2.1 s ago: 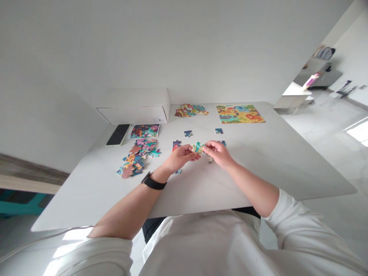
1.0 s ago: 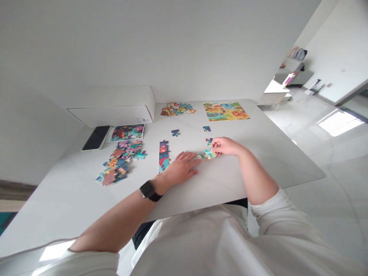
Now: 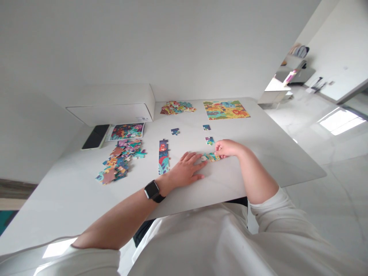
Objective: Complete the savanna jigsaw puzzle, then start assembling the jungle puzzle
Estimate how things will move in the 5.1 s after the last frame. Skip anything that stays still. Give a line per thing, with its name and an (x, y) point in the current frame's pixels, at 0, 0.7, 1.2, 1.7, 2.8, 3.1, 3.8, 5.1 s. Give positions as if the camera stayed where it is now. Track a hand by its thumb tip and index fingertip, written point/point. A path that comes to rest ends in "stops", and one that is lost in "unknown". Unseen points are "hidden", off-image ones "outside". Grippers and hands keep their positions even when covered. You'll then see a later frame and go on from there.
purple and green puzzle piece: (210, 140) (210, 141) (210, 143) (213, 149) stops
left hand: (204, 177)/(207, 163) (210, 164)/(213, 158) (212, 161)/(212, 160) (212, 162)/(212, 160) (212, 162)/(215, 157) (212, 162)/(215, 158) (215, 163)/(216, 159) (129, 149)/(130, 144)
right hand: (213, 157)/(217, 154) (215, 142)/(209, 136) (214, 145)/(208, 141) (218, 150)/(210, 148) (218, 150)/(210, 148) (217, 150)/(210, 149) (213, 148)/(210, 148) (207, 146)/(204, 147)

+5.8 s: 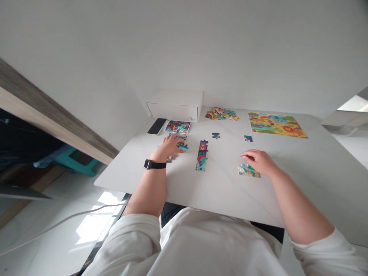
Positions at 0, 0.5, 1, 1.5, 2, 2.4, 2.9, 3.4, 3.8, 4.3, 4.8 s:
left hand: (182, 152)/(184, 143) (188, 144)/(188, 143) (174, 139)/(176, 137) (175, 144)/(172, 140) (173, 147)/(176, 142) (166, 141)/(167, 134) (170, 147)/(172, 140) (163, 145)/(167, 138) (165, 148)/(171, 143) (163, 152)/(171, 144) (167, 134)/(165, 132)
right hand: (244, 157)/(240, 158) (243, 157)/(239, 158) (243, 156)/(239, 157) (210, 153)/(204, 150) (185, 144)/(180, 138) (189, 144)/(184, 138) (180, 147)/(174, 140) (185, 142)/(183, 137) (177, 149)/(173, 143) (179, 150)/(174, 142) (179, 148)/(176, 141)

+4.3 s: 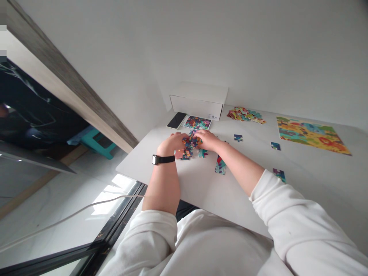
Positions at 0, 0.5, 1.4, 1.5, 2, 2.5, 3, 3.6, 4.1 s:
left hand: (181, 147)/(189, 140) (189, 129)/(187, 127) (181, 138)/(184, 133) (181, 137)/(182, 132) (191, 127)/(189, 131) (189, 132)/(189, 130) (180, 136)/(182, 134) (183, 144)/(184, 135) (183, 143)/(183, 134)
right hand: (197, 148)/(193, 139) (197, 146)/(194, 137) (196, 148)/(194, 139) (196, 148)/(194, 138) (196, 132)/(195, 131) (199, 128)/(197, 131) (193, 148)/(193, 141) (198, 145)/(194, 139) (191, 156)/(186, 145)

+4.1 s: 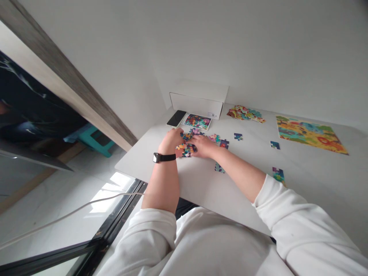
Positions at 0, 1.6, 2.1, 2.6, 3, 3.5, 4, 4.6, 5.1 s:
blue leaf-patterned puzzle piece: hidden hidden hidden hidden hidden hidden hidden (173, 143) (182, 133)
brown puzzle piece: (179, 152) (179, 152) (179, 152) (182, 154) (191, 142) (196, 145) stops
right hand: (191, 155)/(186, 143) (196, 150)/(194, 145) (199, 147)/(195, 142) (185, 157)/(182, 148) (194, 147)/(191, 138) (201, 148)/(196, 142) (243, 152)/(238, 146) (254, 162)/(250, 157) (254, 162)/(249, 156)

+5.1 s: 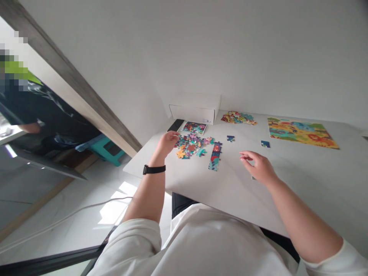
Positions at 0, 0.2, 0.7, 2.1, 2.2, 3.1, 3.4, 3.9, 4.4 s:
blue leaf-patterned puzzle piece: (179, 137) (202, 138) (234, 155) (221, 166) (221, 166) stops
left hand: (180, 139)/(180, 136) (204, 139)/(202, 136) (233, 152)/(229, 150) (217, 158)/(215, 153) (217, 159)/(214, 154) (216, 164)/(215, 156) (215, 162)/(216, 157) (187, 145)/(186, 143) (180, 157)/(180, 154)
right hand: (243, 159)/(239, 154) (243, 159)/(239, 153) (239, 161)/(237, 151) (227, 171)/(222, 167) (226, 171)/(222, 167) (226, 172)/(222, 169) (227, 172)/(222, 171) (230, 170)/(225, 170) (231, 168)/(226, 169)

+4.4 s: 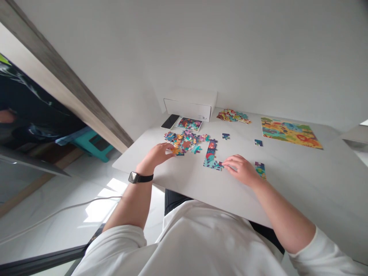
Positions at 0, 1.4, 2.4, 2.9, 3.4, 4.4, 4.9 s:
yellow, teal and red puzzle piece: (174, 151) (239, 149) (235, 160) (227, 165) stops
left hand: (175, 154)/(175, 150) (227, 146)/(227, 147) (223, 153)/(222, 152) (221, 159)/(218, 159) (220, 159)/(217, 161) (223, 163)/(218, 162) (223, 160)/(219, 160)
right hand: (226, 166)/(221, 167) (243, 156)/(242, 146) (237, 165)/(233, 159) (231, 170)/(227, 166) (229, 172)/(225, 168) (249, 170)/(249, 164) (250, 171)/(249, 165)

